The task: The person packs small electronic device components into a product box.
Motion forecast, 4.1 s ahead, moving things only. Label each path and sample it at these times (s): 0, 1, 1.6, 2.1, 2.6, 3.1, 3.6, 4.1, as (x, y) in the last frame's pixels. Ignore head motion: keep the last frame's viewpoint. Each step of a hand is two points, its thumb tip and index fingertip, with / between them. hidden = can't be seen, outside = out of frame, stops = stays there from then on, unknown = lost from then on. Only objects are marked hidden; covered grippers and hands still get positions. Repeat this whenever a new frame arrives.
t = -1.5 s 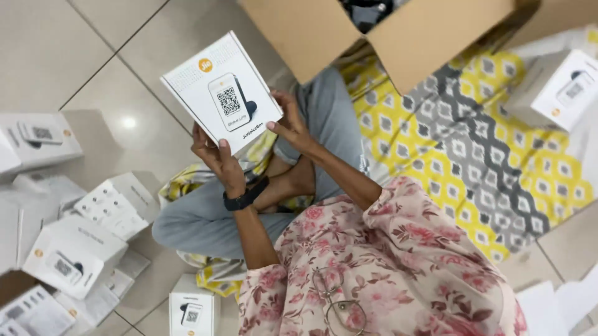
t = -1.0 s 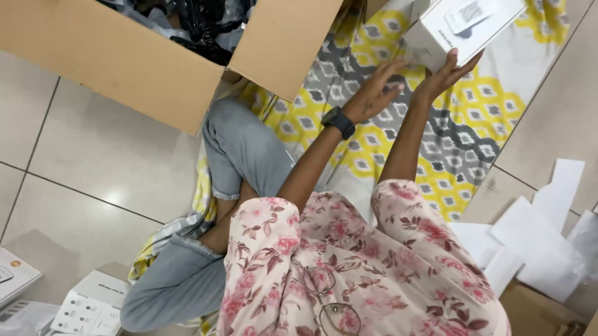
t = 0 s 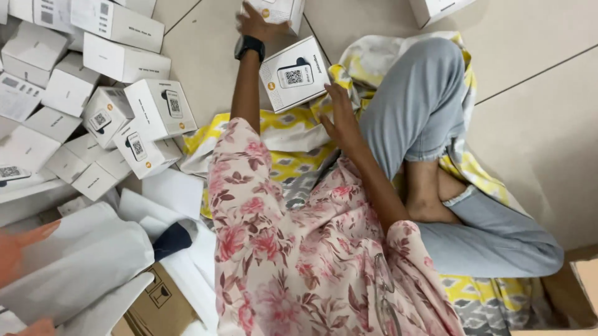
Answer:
white Jio product box: (295, 75) (468, 86) (569, 178) (592, 180) (573, 180) (555, 172) (553, 170) (578, 176)
white Jio product box with pen marks: (278, 11) outside stops
left hand: (285, 22)/outside (436, 77)/outside outside (461, 190)/(476, 185) (506, 191)/(518, 180) (507, 202)/(535, 179) (508, 204)/(532, 182) (515, 199)/(523, 198)
right hand: (321, 110)/(330, 87) (451, 132)/(498, 101) (543, 212)/(539, 205) (538, 209)/(539, 199) (556, 221)/(559, 210) (583, 159)/outside (546, 179)/outside (546, 203)/(549, 190)

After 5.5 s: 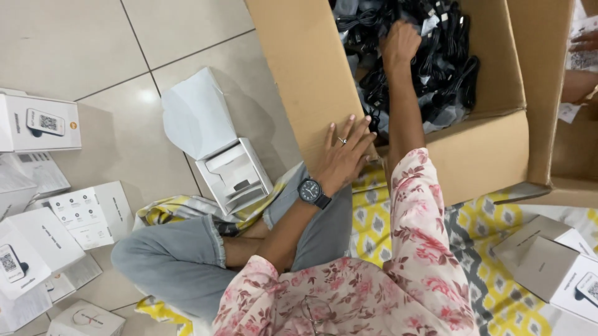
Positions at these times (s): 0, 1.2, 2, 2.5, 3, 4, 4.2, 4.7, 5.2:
white Jio product box: (234, 175) (234, 175) (234, 175) (234, 178) (238, 174) (236, 181) (233, 176) (229, 188) (221, 193)
coiled black cable: hidden (208, 206) (211, 190) (211, 190) (211, 190) (211, 190) hidden hidden hidden
power adapter in translucent wrap: hidden (190, 220) (234, 197) (244, 174) (234, 174) hidden hidden hidden hidden
left hand: (368, 157)/(373, 134) (186, 232)/(182, 215) (225, 203)/(219, 191) (221, 177)/(211, 154) (226, 178)/(215, 153) (231, 166)/(219, 144) (218, 151)/(217, 140) (212, 164)/(213, 158) (203, 161)/(203, 157)
right hand: (388, 35)/(401, 29) (213, 217)/(190, 207) (239, 205)/(239, 204) (243, 170)/(254, 175) (236, 182)/(238, 167) (224, 215)/(221, 194) (219, 205)/(211, 183) (228, 201)/(203, 187) (221, 198)/(206, 182)

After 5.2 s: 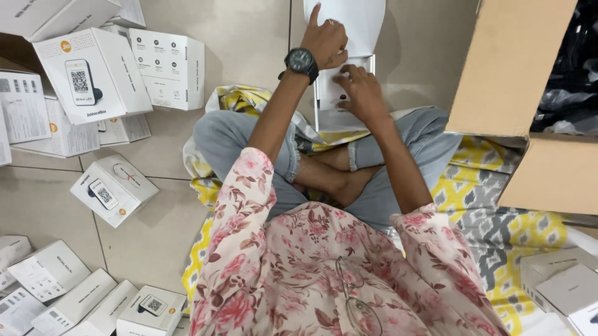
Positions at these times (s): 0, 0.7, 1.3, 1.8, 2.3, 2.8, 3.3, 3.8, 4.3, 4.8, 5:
white Jio product box: (344, 91) (351, 75) (350, 78) (342, 92) (363, 69) (363, 53) (404, 88) (596, 304) hidden hidden hidden
white Jio product box with pen marks: (114, 189) (114, 189) (114, 189) (114, 189) (114, 189) (114, 189) (114, 189) (114, 189) (114, 189) (142, 215) (181, 216)
left hand: (338, 45)/(340, 41) (318, 65)/(316, 53) (288, 73)/(284, 55) (321, 97)/(314, 92) (332, 35)/(319, 70) (333, 81)/(325, 50) (360, 123)/(353, 100) (522, 269)/(565, 244) (270, 135)/(270, 119) (157, 209)/(113, 225) (205, 226)/(151, 221)
right hand: (343, 95)/(341, 70) (381, 70)/(397, 59) (418, 88)/(416, 74) (362, 104)/(366, 97) (410, 42)/(395, 74) (378, 72)/(406, 39) (409, 145)/(422, 131) outside (433, 180)/(462, 178) (212, 236)/(198, 227) (203, 211)/(205, 196)

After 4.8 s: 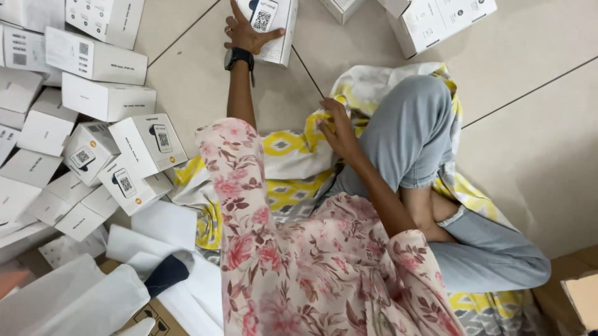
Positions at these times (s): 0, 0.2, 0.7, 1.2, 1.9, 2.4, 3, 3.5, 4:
white Jio product box with pen marks: (266, 26) (301, 73) (323, 75) (573, 168) outside outside (569, 186) (556, 178) (556, 181)
left hand: (285, 41)/outside (303, 104)/(273, 44) (329, 120)/(327, 96) (576, 168)/(595, 213) (576, 144)/(594, 139) (541, 206)/(560, 200) (512, 200)/(513, 196) (506, 194)/(507, 189) (508, 212)/(541, 182)
right hand: (320, 125)/(321, 106) (329, 97)/(337, 85) (358, 111)/(377, 90) (542, 198)/(573, 198) (592, 236)/(580, 231) outside/(592, 244) outside (566, 198)/outside (548, 192)/outside

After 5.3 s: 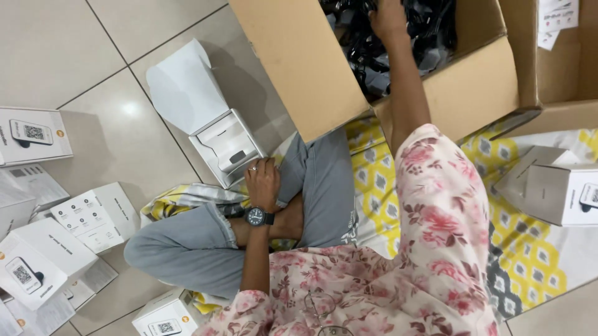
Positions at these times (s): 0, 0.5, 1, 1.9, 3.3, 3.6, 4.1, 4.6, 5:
white Jio product box with pen marks: (227, 147) (231, 148) (231, 148) (231, 148) (231, 148) (231, 148) (239, 143) stops
coiled black cable: hidden hidden hidden (233, 147) (245, 144) (252, 137) hidden hidden hidden
power adapter in translucent wrap: hidden hidden hidden (199, 196) (261, 116) (263, 121) (251, 137) (246, 132) (240, 136)
left hand: (275, 168)/(272, 159) (294, 146)/(295, 133) (327, 147)/(331, 129) (188, 204)/(203, 192) (238, 148)/(239, 142) (243, 134)/(243, 137) (220, 146)/(216, 118) (225, 140)/(217, 113) (219, 138)/(217, 111)

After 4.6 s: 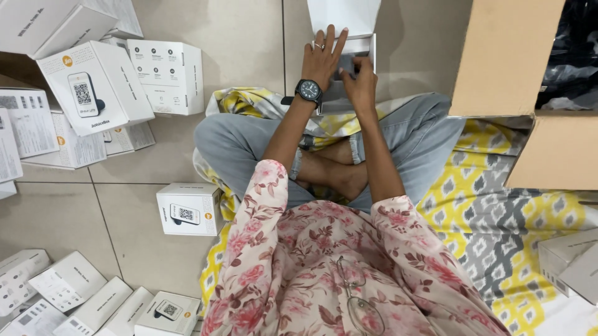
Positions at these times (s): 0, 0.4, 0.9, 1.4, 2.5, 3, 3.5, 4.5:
white Jio product box with pen marks: (344, 71) (345, 72) (344, 68) (340, 76) (339, 89) (337, 90) (336, 89) (341, 77)
left hand: (325, 61)/(344, 26) (321, 55)/(342, 24) (334, 62)/(341, 24) (329, 55)/(340, 25) (331, 53)/(329, 46) (334, 50)/(331, 38) (299, 7)/(291, 5) (282, 51)/(275, 36)
right hand: (348, 64)/(356, 58) (344, 79)/(347, 65) (348, 84)/(347, 67) (314, 108)/(330, 84) (320, 106)/(316, 77) (338, 98)/(327, 68) outside (406, 54)/(413, 35)

